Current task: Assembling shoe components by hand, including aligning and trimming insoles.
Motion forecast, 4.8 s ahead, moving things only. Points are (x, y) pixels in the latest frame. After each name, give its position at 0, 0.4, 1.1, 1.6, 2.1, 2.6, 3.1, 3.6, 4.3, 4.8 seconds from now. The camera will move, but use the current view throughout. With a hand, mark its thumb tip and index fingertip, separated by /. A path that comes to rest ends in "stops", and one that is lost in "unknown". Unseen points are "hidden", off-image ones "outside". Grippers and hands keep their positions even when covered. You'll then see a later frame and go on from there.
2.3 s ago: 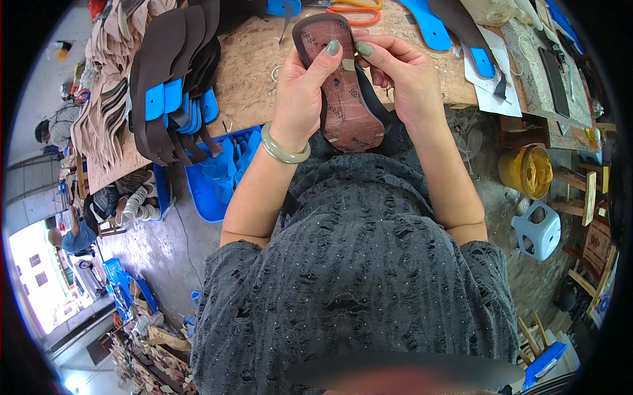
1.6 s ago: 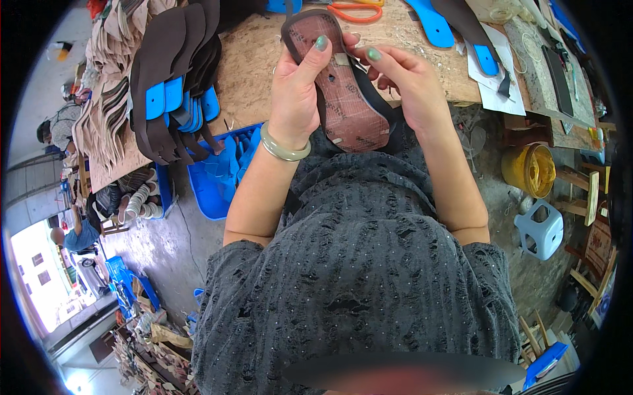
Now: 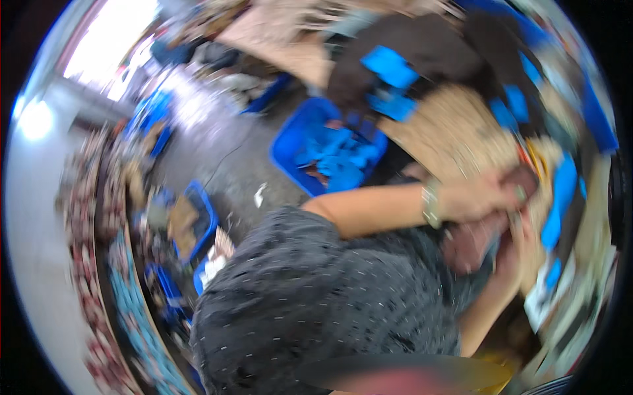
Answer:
reddish insole wrapped in brown cover: (487, 225) (488, 228) (494, 230) (492, 215) (491, 187) (499, 192) (502, 188) (499, 188) (501, 184) (506, 199)
left hand: (514, 202)/(523, 178) (526, 209)/(537, 194) (531, 219)/(539, 195) (527, 199)/(534, 170) (515, 161)/(519, 157) (519, 171)/(527, 145) (521, 167)/(527, 159) (519, 156)/(522, 153) (526, 149)/(524, 134) (530, 168)/(536, 170)
right hand: (513, 219)/(511, 202) (519, 224)/(518, 196) (522, 224)/(527, 210) (523, 205)/(521, 193) (513, 177)/(509, 163) (508, 200)/(504, 190) (514, 186)/(522, 178) (508, 205)/(524, 186) (487, 215)/(507, 200) (529, 199)/(510, 192)

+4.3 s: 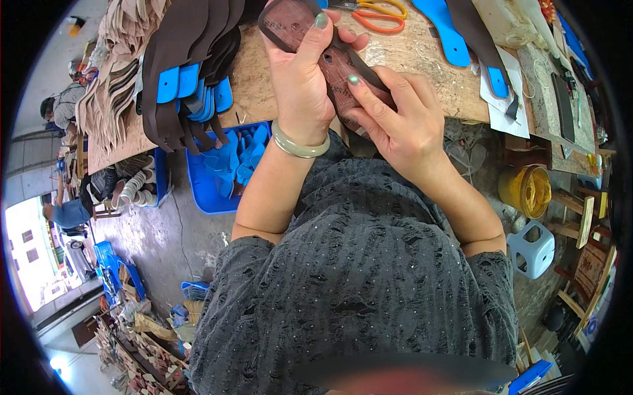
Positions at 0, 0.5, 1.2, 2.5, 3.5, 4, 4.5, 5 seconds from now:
reddish insole wrapped in brown cover: (338, 71) (358, 79) (369, 90) (373, 97) (375, 111) (376, 118) (368, 121) (378, 116)
left hand: (326, 16)/(313, 5) (344, 27)/(356, 22) (372, 28)/(385, 28) (358, 45)/(386, 33) (374, 52)/(405, 79) (373, 52)/(408, 90) (366, 41)/(400, 73) (370, 20)/(411, 48)
right hand: (361, 108)/(360, 79) (385, 53)/(364, 65) (375, 70)/(369, 72) (380, 58)/(358, 67) (388, 41)/(363, 19) (409, 30)/(366, 26) (381, 63)/(368, 40) (375, 63)/(366, 22)

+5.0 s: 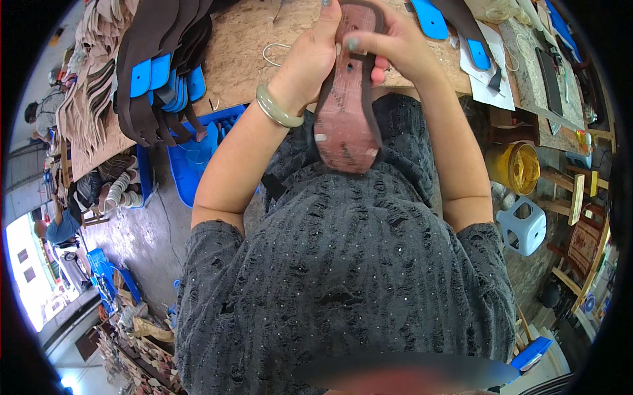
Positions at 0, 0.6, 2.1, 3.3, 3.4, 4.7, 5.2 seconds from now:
reddish insole wrapped in brown cover: (350, 87) (343, 65) (388, 59) (380, 109) (379, 112) (365, 85) (374, 93)
left hand: outside/(381, 16) (313, 9)/(356, 20) (346, 30)/(356, 55) (367, 42)/(396, 40) (373, 44)/(401, 45) (365, 22)/(365, 24) (352, 12)/(355, 25)
right hand: (344, 34)/outside (362, 77)/(350, 69) (433, 8)/outside (413, 73)/(358, 64) (413, 74)/(358, 67) (392, 27)/(379, 18) (385, 26)/(375, 23)

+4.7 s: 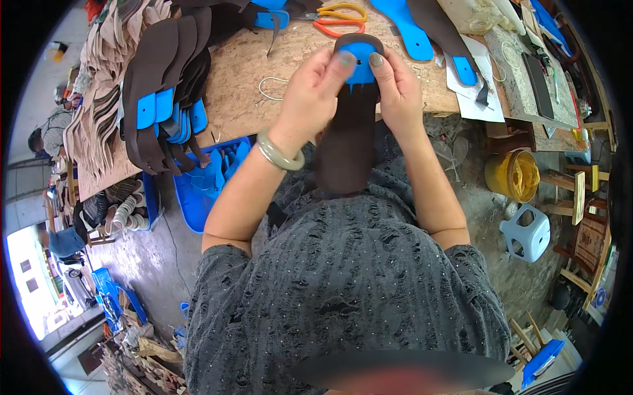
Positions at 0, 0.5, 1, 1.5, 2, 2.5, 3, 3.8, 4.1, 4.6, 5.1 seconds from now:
reddish insole wrapped in brown cover: (352, 117) (361, 123) (355, 121) (349, 121) (335, 125) (319, 138) (326, 130) (303, 50) (270, 59) (227, 92) (227, 92)
left hand: (347, 56)/(349, 56) (335, 46)/(340, 58) (347, 63)/(345, 71) (336, 62)/(336, 76) (344, 81)/(348, 79) (349, 110)/(353, 129) (344, 89)/(354, 102) (323, 116)/(314, 100) (287, 78)/(281, 70) (247, 111)/(226, 85) (353, 113)/(353, 99)
right hand: (373, 58)/(362, 48) (366, 58)/(358, 54) (375, 57)/(363, 54) (373, 57)/(359, 52) (363, 62)/(349, 62) (338, 60)/(333, 66) (348, 46)/(339, 44) (399, 39)/(378, 37) (307, 125)/(301, 101) (426, 47)/(433, 35) (423, 52)/(433, 33)

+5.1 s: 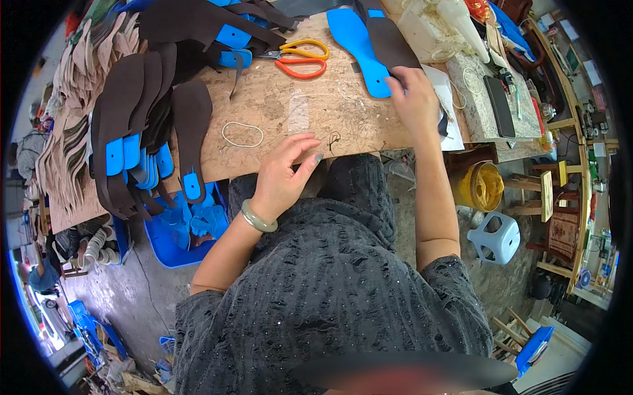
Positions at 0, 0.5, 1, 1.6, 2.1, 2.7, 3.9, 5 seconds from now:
blue insole board: (360, 51) (367, 49) (344, 74) (365, 71) (365, 79) stops
dark gray-backed leather cover piece: (301, 7) (301, 7) (283, 4) outside (340, 127) (359, 160) (425, 205) (372, 178)
left hand: (316, 158)/(315, 144) (305, 25)/(309, 20) (332, 8)/outside outside (283, 168)/(304, 150) (320, 175)/(343, 142) (413, 210)/(421, 195) (358, 180)/(369, 178)
right hand: (385, 88)/(397, 68) (386, 80)/(387, 70) (372, 131)/(366, 117) (366, 126)/(365, 108) (371, 125)/(368, 108) (368, 168)/(367, 150) (447, 194)/(447, 168) (397, 164)/(398, 131)

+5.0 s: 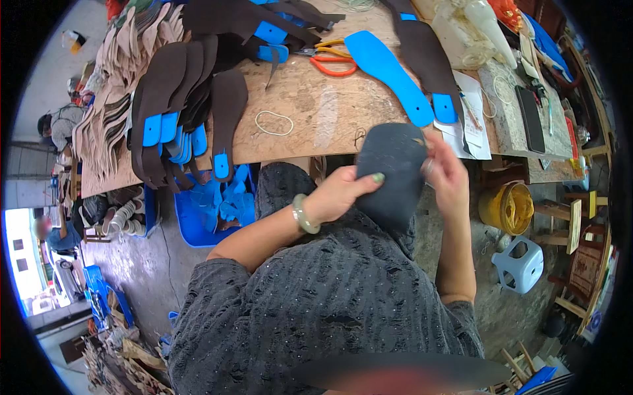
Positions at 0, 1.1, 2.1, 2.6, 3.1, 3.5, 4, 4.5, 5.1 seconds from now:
dark gray-backed leather cover piece: (392, 176) (332, 164) (332, 161) (332, 165) (339, 163) (341, 163) (340, 161) (337, 157) (336, 156)
orange and yellow scissors: (328, 56) (377, 122) (391, 148) (373, 157) (373, 152) (373, 159) (363, 157) (357, 174) (364, 165)
left hand: (377, 176)/(390, 176) (321, 162)/(335, 160) (319, 155)/(333, 157) (325, 163)/(335, 165) (330, 163)/(337, 163) (330, 160)/(340, 163) (325, 167)/(334, 172) stops
right hand: (418, 164)/(421, 132) (377, 151)/(375, 109) (389, 169)/(391, 146) (377, 177)/(373, 151) (380, 169)/(375, 145) (380, 176)/(374, 150) (376, 171)/(367, 150) (371, 186)/(365, 164) (374, 178)/(370, 154)

